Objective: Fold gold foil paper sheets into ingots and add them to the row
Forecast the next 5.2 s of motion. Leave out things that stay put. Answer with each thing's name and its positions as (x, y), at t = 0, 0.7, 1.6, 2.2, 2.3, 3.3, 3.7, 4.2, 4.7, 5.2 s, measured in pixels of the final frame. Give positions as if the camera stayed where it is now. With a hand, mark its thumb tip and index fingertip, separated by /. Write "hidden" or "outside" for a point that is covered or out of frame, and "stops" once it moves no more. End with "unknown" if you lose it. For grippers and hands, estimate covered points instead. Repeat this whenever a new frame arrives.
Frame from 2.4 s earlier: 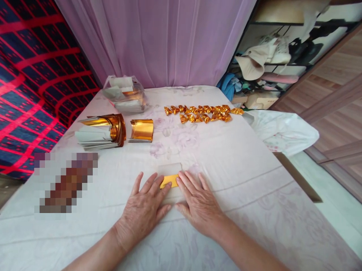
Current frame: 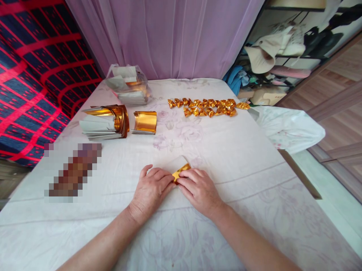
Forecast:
left hand: (175, 182)/(174, 180) (170, 178)/(170, 178) (171, 175)/(168, 178) (171, 175)/(168, 177) (171, 175)/(168, 177) (172, 175)/(169, 176) (170, 175)/(169, 176) (168, 175)/(169, 175) (166, 175)/(169, 175) (175, 183)/(175, 181)
right hand: (180, 183)/(176, 180) (182, 175)/(180, 179) (183, 173)/(182, 178) (182, 173)/(182, 177) (182, 173)/(181, 177) (179, 175)/(178, 177) (187, 177)/(182, 176) (178, 176)/(181, 178) (190, 179)/(184, 178) (197, 173)/(190, 173)

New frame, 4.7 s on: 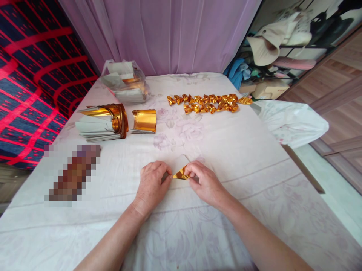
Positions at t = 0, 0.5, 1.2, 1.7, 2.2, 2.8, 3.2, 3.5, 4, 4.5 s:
left hand: (168, 175)/(171, 175) (178, 183)/(177, 181) (180, 183)/(173, 175) (176, 180)/(171, 173) (174, 179)/(170, 171) (174, 177)/(169, 172) (174, 178)/(169, 173) (174, 178)/(171, 171) (174, 180)/(174, 179) (174, 180)/(174, 180)
right hand: (193, 178)/(186, 177) (200, 172)/(192, 173) (197, 177)/(188, 170) (195, 179)/(186, 173) (191, 178)/(185, 176) (185, 184)/(176, 183) (184, 184)/(180, 184) (184, 181)/(183, 183) (183, 178)/(184, 181) (183, 175)/(184, 179)

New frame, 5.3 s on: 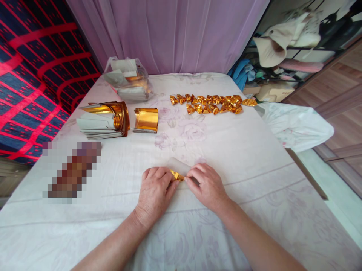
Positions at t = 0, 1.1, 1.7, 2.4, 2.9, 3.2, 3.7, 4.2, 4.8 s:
left hand: (176, 180)/(174, 183) (176, 180)/(178, 176) (175, 180)/(179, 177) (174, 179)/(178, 176) (171, 180)/(179, 176) (167, 181)/(179, 176) (165, 179)/(178, 176) (166, 180)/(175, 174) (169, 180)/(174, 174)
right hand: (187, 176)/(188, 180) (188, 176)/(188, 179) (184, 176)/(187, 178) (185, 178)/(185, 178) (187, 178)/(184, 178) (186, 178)/(184, 178) (186, 179)/(182, 179) (182, 182)/(181, 179) (181, 179)/(182, 179)

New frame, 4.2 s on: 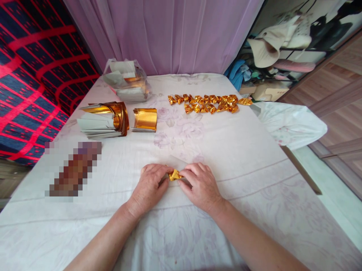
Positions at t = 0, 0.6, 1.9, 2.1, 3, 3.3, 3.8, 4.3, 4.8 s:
left hand: (165, 178)/(174, 172) (168, 177)/(172, 172) (167, 175)/(174, 174) (167, 175)/(174, 175) (172, 179)/(173, 176) (172, 178)/(172, 176) (169, 177)/(171, 176) (169, 177)/(170, 178) (170, 174)/(167, 178)
right hand: (181, 179)/(180, 176) (180, 177)/(181, 176) (177, 179)/(182, 176) (176, 182)/(182, 177) (183, 186)/(180, 179) (185, 180)/(179, 176) (184, 176)/(181, 176) (185, 173)/(184, 177) (185, 171)/(185, 176)

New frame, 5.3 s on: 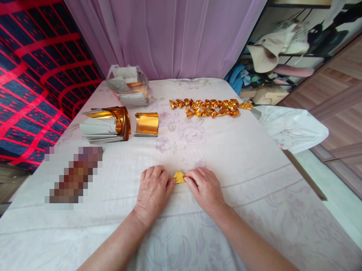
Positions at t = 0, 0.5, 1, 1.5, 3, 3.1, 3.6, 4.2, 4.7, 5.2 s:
left hand: (172, 179)/(168, 183) (172, 179)/(168, 184) (171, 179)/(174, 179) (172, 179)/(174, 178) (150, 188)/(165, 185) (151, 188)/(165, 186) (174, 183)/(176, 177) (173, 179)/(176, 172) (168, 179)/(175, 179) (160, 184)/(173, 175)
right hand: (187, 176)/(187, 180) (187, 175)/(188, 179) (189, 176)/(187, 178) (183, 178)/(187, 178) (193, 177)/(189, 180) (193, 177)/(189, 180) (194, 175)/(189, 176) (196, 173)/(189, 168) (198, 176)/(185, 170) (190, 182)/(180, 181)

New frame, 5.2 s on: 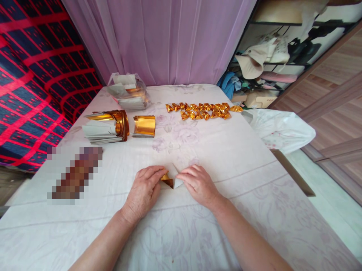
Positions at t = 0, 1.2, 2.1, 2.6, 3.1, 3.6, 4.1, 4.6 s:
left hand: (156, 180)/(168, 172) (165, 186)/(166, 184) (165, 188)/(167, 184) (167, 186)/(167, 183) stops
right hand: (184, 178)/(175, 178) (175, 185)/(174, 187) (174, 179)/(174, 182) (174, 179)/(174, 182) (175, 179)/(174, 182) (174, 179)/(174, 182) (173, 180)/(175, 181) (176, 179)/(175, 180)

